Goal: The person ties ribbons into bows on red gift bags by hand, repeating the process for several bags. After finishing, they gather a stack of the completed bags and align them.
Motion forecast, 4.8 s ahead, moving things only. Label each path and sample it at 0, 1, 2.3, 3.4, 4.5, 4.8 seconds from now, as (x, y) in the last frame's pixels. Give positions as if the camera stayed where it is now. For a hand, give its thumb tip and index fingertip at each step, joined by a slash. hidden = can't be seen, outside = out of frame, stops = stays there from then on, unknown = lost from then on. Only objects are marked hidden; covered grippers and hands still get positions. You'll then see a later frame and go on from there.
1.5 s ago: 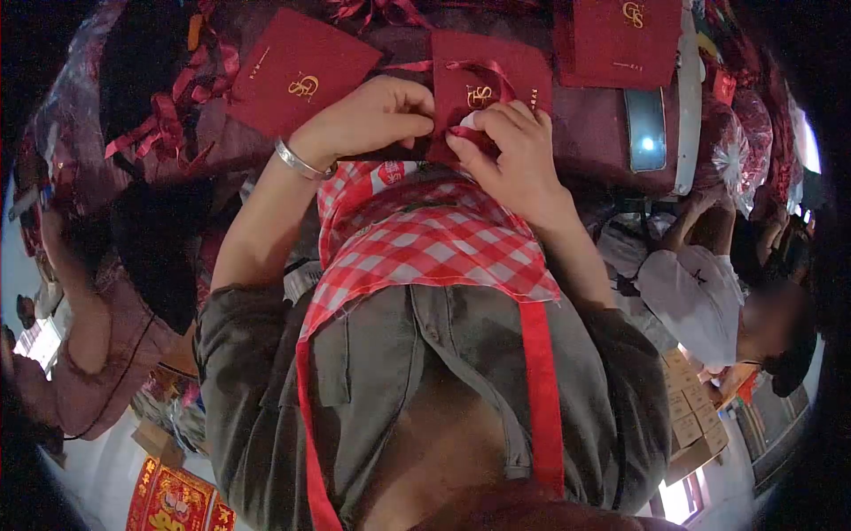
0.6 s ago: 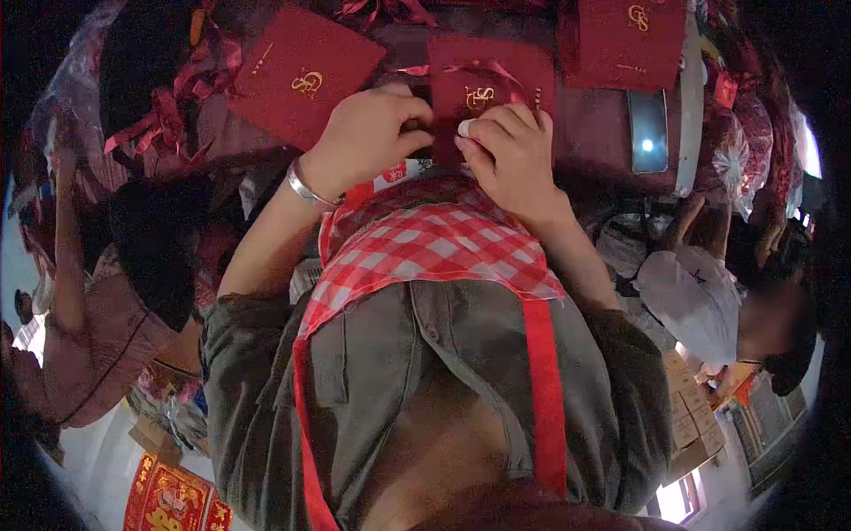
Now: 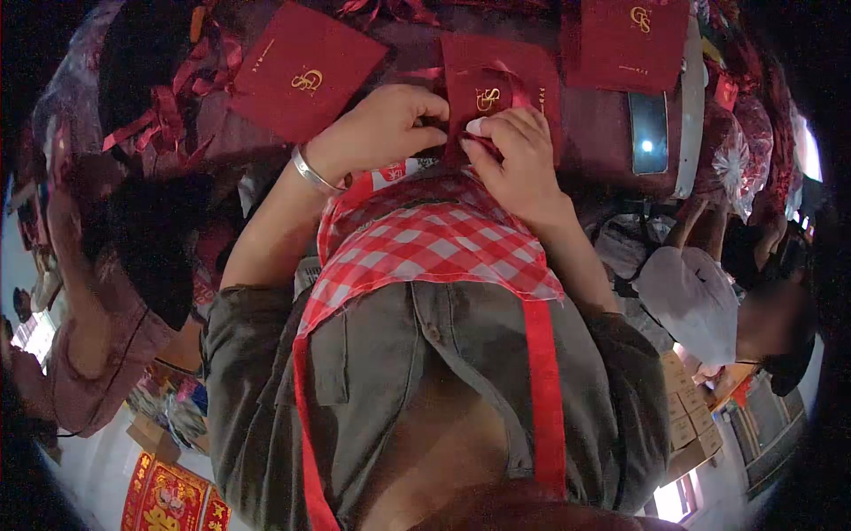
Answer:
red gift bag with gold logo: (500, 96) (503, 93) (500, 95) (466, 87) (472, 90) (477, 94)
red satin ribbon: (497, 69) (492, 61) (410, 89) (385, 63) stops
red satin ribbon: hidden hidden hidden (168, 124) (469, 133) (481, 137)
left hand: (441, 135)/(449, 119) (420, 122)/(417, 114) (360, 82)/(365, 74) (199, 143)/(191, 137) (417, 55)/(411, 33) (422, 54)/(415, 39)
right hand: (468, 145)/(476, 131) (479, 137)/(479, 119) (483, 154)/(537, 79) (534, 93)/(564, 60) (503, 81)/(512, 68) (502, 81)/(507, 70)

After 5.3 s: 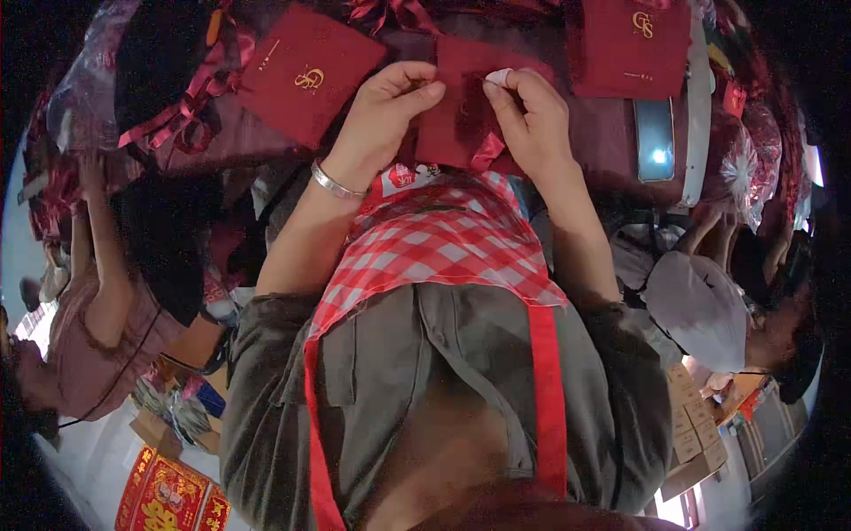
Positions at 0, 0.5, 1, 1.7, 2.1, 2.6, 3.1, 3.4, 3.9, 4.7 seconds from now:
red satin ribbon: (488, 149) (483, 149) (487, 149) (489, 145) (491, 148) (484, 126) (482, 134) (443, 77) stops
left hand: (436, 89)/(438, 73) (429, 91)/(433, 71) (442, 93)/(445, 66) (439, 91)/(438, 59) (431, 79)/(443, 64) (399, 66)/(395, 64) (434, 96)/(430, 76) (484, 157)/(483, 132) (381, 158)/(405, 148) (387, 144)/(383, 130)
right hand: (489, 87)/(496, 80) (478, 87)/(483, 80) (468, 73)/(475, 67) (460, 82)/(469, 68) (470, 87)/(472, 72) (476, 87)/(479, 63) (482, 82)/(479, 58) (478, 87)/(477, 61) (479, 85)/(477, 64) (460, 128)/(480, 83)

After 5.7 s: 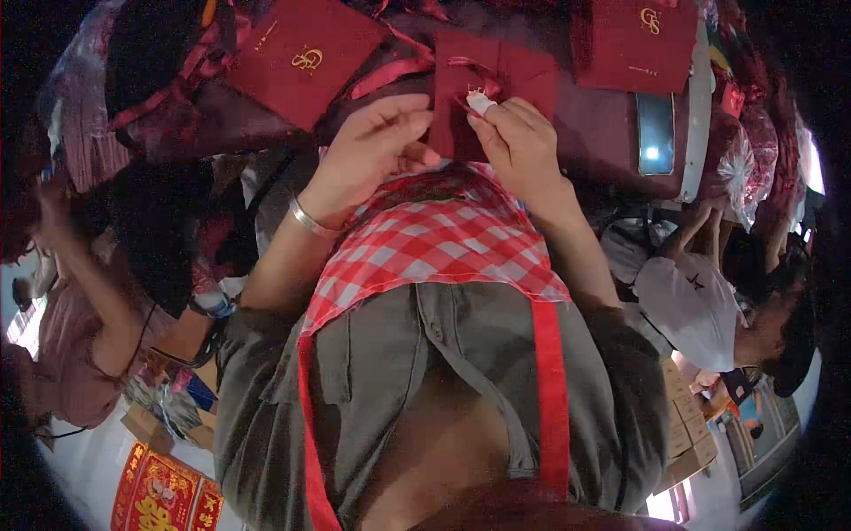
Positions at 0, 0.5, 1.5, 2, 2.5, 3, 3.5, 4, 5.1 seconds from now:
red gift bag with gold logo: (495, 90) (496, 94) (504, 80) (500, 78) (505, 83) (495, 92) (496, 92) (506, 91) outside
red satin ribbon: (407, 40) (407, 40) hidden hidden hidden hidden (420, 82) (408, 81) outside
red satin ribbon: (468, 65) (474, 65) (483, 56) (484, 57) (486, 60) (492, 81) (484, 78) (464, 82) outside
left hand: (416, 123)/(426, 107) (443, 139)/(441, 134) (441, 133)/(440, 109) (422, 131)/(439, 109) (438, 126)/(445, 106) (372, 125)/(374, 123) (392, 53)/(390, 46) (349, 48)/(347, 42) (199, 69)/(191, 61)
right hand: (475, 120)/(478, 108) (480, 125)/(480, 111) (472, 132)/(474, 122) (464, 119)/(469, 105) (463, 129)/(468, 111) (474, 139)/(536, 65) (478, 141)/(518, 74) (487, 139)/(524, 79) unknown

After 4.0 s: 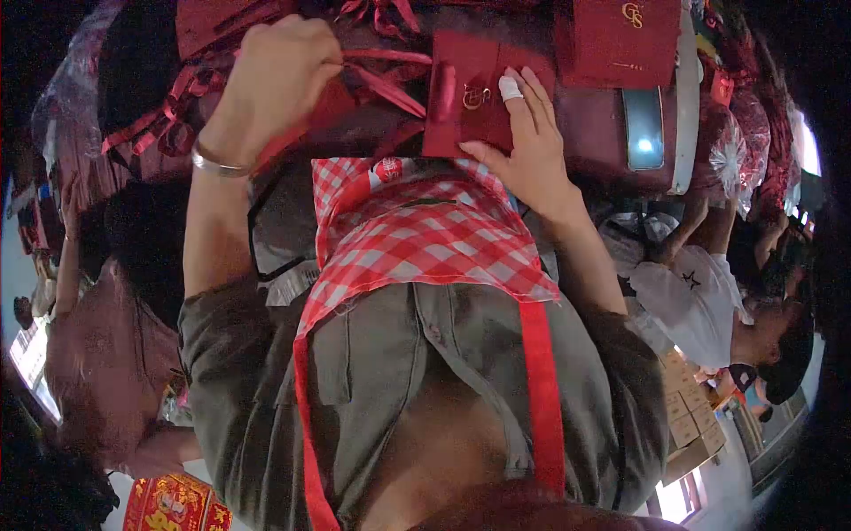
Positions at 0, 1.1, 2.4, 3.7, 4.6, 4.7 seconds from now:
red gift bag with gold logo: (485, 96) outside outside stops
red gift bag with gold logo: (312, 106) (312, 106) (312, 106) (292, 89) (437, 109) (441, 107)
red satin ribbon: (391, 90) outside hidden hidden hidden hidden
red satin ribbon: (447, 88) outside hidden hidden hidden hidden
red satin ribbon: hidden (173, 86) (488, 143) (404, 143) hidden hidden
left hand: (329, 64)/(326, 58) (187, 90)/(179, 83) (478, 154)/(486, 129) (292, 146)/(272, 102) (364, 92)/(389, 88) (367, 75)/(375, 60)

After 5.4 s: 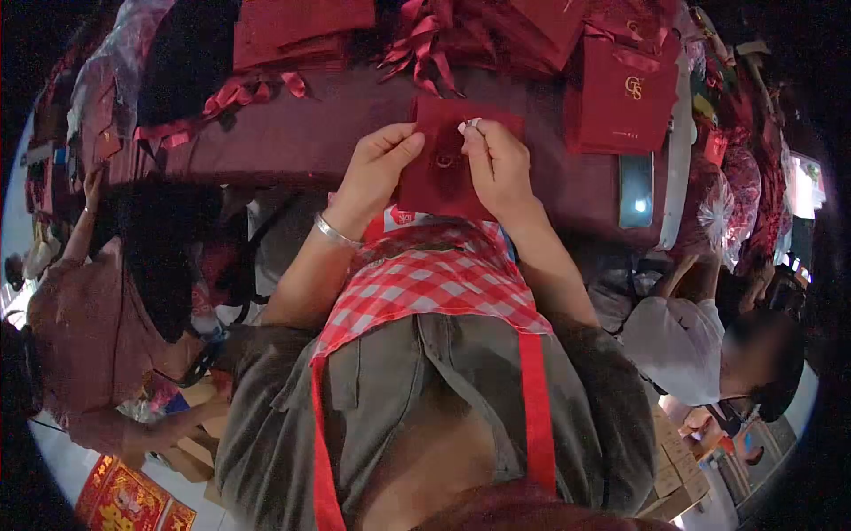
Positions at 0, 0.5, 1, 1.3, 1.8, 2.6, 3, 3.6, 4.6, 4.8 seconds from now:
red satin ribbon: hidden hidden (520, 131) (523, 158) (523, 153) (529, 151) stops
left hand: (421, 136)/(431, 129) (413, 143)/(417, 132) (414, 147)/(417, 131) (413, 145)/(416, 130) (417, 142)/(419, 132) (416, 146)/(419, 136) (418, 144)/(419, 129) (415, 144)/(413, 128) (407, 140)/(420, 120) (411, 149)/(420, 135)
right hand: (466, 134)/(466, 130) (447, 151)/(452, 145) (435, 141)/(450, 146) (427, 138)/(442, 142) (432, 136)/(443, 140) (438, 142)/(444, 141) (435, 139)/(443, 139) (425, 144)/(437, 143) (441, 140)/(449, 131) (435, 141)/(440, 132)

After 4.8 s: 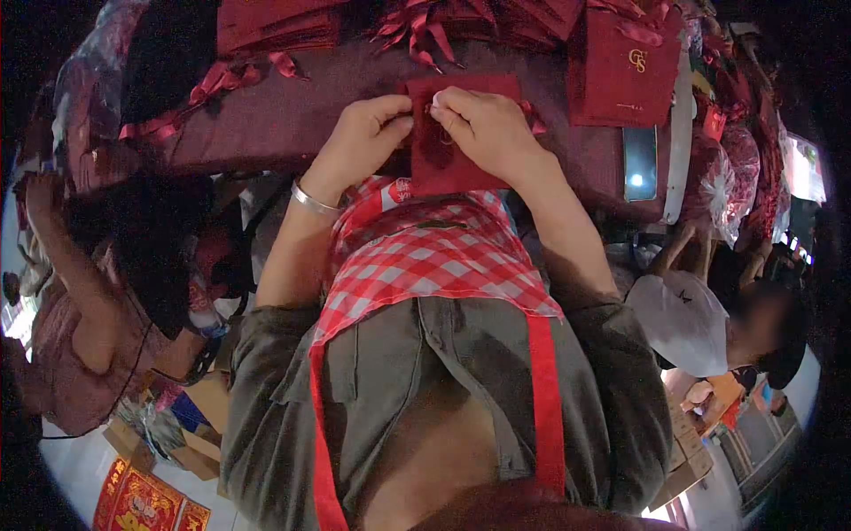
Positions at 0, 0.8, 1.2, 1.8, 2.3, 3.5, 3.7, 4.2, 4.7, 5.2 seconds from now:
red gift bag with gold logo: (465, 135) (459, 130) (472, 109) (440, 124) (420, 114) stops
red satin ribbon: (533, 118) (384, 103) (414, 51) (410, 90) (386, 78) (435, 78) stops
left hand: (409, 123)/(417, 109) (327, 111)/(325, 104) (382, 85)/(374, 72) (406, 94)/(394, 69) (376, 85)/(361, 64) (468, 176)/(472, 167) (448, 168)/(456, 159) (431, 162)/(440, 152) (345, 104)/(345, 83) (361, 125)/(364, 115)
right hand: (434, 114)/(439, 105) (477, 110)/(480, 105) (483, 108)/(498, 106) (486, 130)/(489, 118) (499, 130)/(497, 108) (487, 142)/(482, 128) (479, 143)/(475, 129) (473, 171)/(465, 146) (414, 141)/(411, 128) (407, 123)/(411, 116)

